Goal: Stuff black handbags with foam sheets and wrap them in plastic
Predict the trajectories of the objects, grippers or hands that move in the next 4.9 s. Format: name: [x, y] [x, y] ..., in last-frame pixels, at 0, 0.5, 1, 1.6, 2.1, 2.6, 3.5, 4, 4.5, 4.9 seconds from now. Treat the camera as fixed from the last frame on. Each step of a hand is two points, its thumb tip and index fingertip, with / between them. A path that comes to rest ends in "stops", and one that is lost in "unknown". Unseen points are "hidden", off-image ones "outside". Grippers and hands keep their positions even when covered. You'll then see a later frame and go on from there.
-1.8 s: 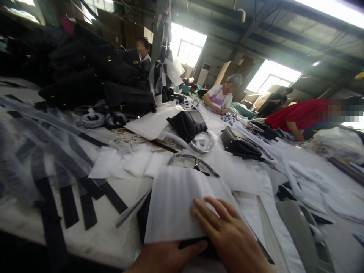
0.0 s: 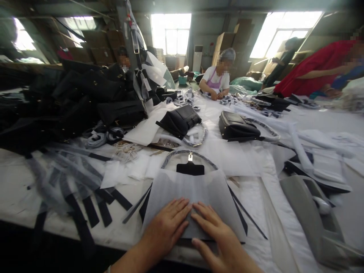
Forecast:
black handbag with gold clasp: [191, 206] [190, 204] [190, 204] [190, 204] [191, 204] [191, 203] [190, 190] [189, 184] [189, 176] [190, 184]
large thin foam sheet: [191, 201] [189, 200] [190, 199] [190, 200] [191, 200] [190, 200] [190, 190] [189, 185] [189, 180] [189, 187]
right hand: [200, 233]/[191, 214] [197, 212]/[195, 210] [197, 213]/[191, 209] [198, 214]/[190, 210] [199, 215]/[191, 210] [197, 218]/[192, 212] unknown

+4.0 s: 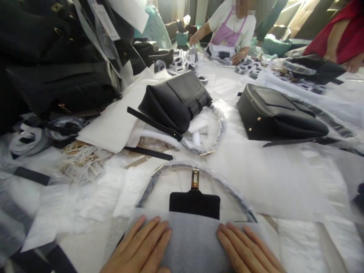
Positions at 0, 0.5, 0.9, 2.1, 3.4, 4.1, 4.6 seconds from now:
black handbag with gold clasp: [193, 243] [195, 250] [194, 248] [191, 258] outside outside outside
large thin foam sheet: [193, 246] [195, 266] [192, 258] [188, 267] outside outside outside
left hand: [169, 267]/[169, 233] [175, 260]/[171, 248] [176, 234]/[173, 229] unknown

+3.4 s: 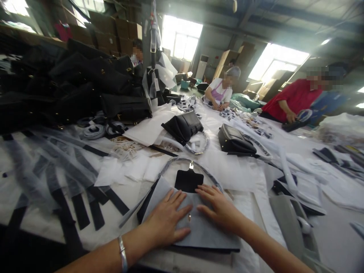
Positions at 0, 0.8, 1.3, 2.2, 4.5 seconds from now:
large thin foam sheet: [191, 220] [190, 229] [189, 227] [187, 226] hidden
left hand: [189, 232]/[194, 206] [190, 233]/[193, 209] [184, 232]/[195, 226] unknown
right hand: [198, 204]/[195, 188] [199, 214]/[188, 207] [192, 223]/[189, 209] [191, 215]/[190, 217] [223, 174]/[221, 168]

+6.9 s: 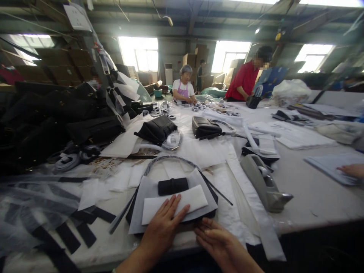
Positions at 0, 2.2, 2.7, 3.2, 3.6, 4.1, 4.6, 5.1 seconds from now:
black handbag with gold clasp: [173, 202] [174, 211] [175, 206] [173, 204] [170, 203] [172, 201] [175, 203] [173, 206]
large thin foam sheet: [152, 193] [169, 215] [163, 205] [151, 195] [151, 191] [152, 187] [153, 191] [151, 192]
folded white foam pad: [175, 205] [180, 214] [183, 201] [174, 202] [171, 205] [170, 202] [173, 205] [169, 206]
long folded foam strip: hidden [168, 201] [182, 243] [176, 225] hidden hidden hidden hidden
left hand: [172, 219]/[189, 206] [172, 222]/[186, 203] [176, 215]/[191, 202] [174, 221]/[188, 204] [173, 218]/[189, 205] [189, 213]/[192, 203] [187, 215]/[198, 203] [181, 214]/[195, 204]
right hand: [206, 233]/[202, 221] [212, 200]/[202, 185] [216, 245]/[199, 237] [199, 233]/[186, 225] [205, 213]/[192, 205] [203, 213]/[192, 204] [216, 230]/[204, 221] [202, 235]/[198, 219]

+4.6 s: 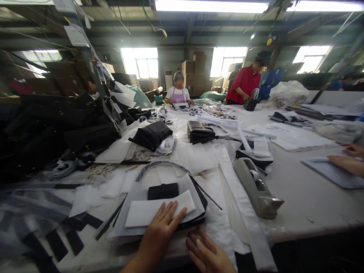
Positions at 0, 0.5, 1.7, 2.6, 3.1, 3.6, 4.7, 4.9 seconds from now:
black handbag with gold clasp: [162, 208] [159, 211] [149, 210] [148, 208] [148, 205] [146, 204] [149, 199] [151, 199]
large thin foam sheet: [141, 196] [138, 197] [131, 202] [130, 198] [130, 198] [126, 198] [130, 191] [132, 191]
folded white foam pad: [160, 210] [155, 211] [133, 207] [133, 204] [133, 202] [128, 204] [130, 197] [133, 196]
long folded foam strip: hidden hidden [168, 204] [167, 201] [166, 198] [162, 195] [163, 192] [165, 193]
clear plastic strip: hidden hidden [197, 266] [186, 257] [185, 250] [141, 269] [149, 243] [149, 243]
left hand: [174, 220]/[186, 208] [168, 220]/[182, 209] [148, 215]/[156, 195] [146, 212]/[154, 192] [145, 211]/[152, 191] [145, 207]/[147, 187] stops
right hand: [202, 236]/[193, 227] [187, 241]/[185, 224] [207, 218]/[207, 220] [200, 227]/[200, 223] [209, 183]/[203, 188] [177, 231]/[172, 225] [230, 140]/[228, 134] [229, 169]/[229, 170]

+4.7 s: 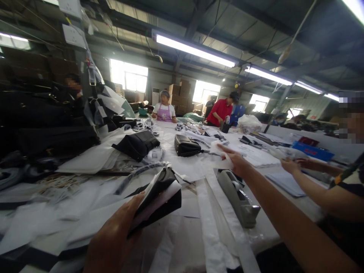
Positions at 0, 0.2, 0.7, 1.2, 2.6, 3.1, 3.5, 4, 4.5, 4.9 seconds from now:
black handbag with gold clasp: [139, 212] [141, 212] [136, 216] [139, 222] [138, 241] [139, 244] [140, 247] [141, 251] [142, 251] [141, 238]
large thin foam sheet: [117, 203] [119, 204] [112, 209] [112, 210] [111, 226] [111, 228] [111, 229] [110, 232] [112, 229] [112, 219]
folded white foam pad: [117, 211] [119, 210] [108, 217] [111, 220] [137, 247] [137, 252] [138, 256] [138, 261] [140, 258] [140, 239]
long folded foam strip: [156, 203] [157, 205] [154, 204] [157, 213] hidden hidden hidden hidden hidden hidden
clear plastic strip: [166, 243] [166, 243] [166, 243] outside [140, 195] [148, 193] [148, 196] [156, 200] [163, 205] [167, 216]
left hand: [130, 224]/[141, 193] [130, 226]/[141, 196] [131, 222]/[140, 194] [133, 228]/[144, 201] [159, 259]/[171, 243] unknown
right hand: [218, 153]/[216, 148] [216, 180]/[216, 181] [174, 227]/[178, 201] [157, 242]/[148, 234] [150, 197]/[154, 196] [160, 192]/[166, 192] [160, 202]/[165, 205] [165, 192]/[167, 195] [167, 198]/[170, 196] [176, 210]/[171, 197]

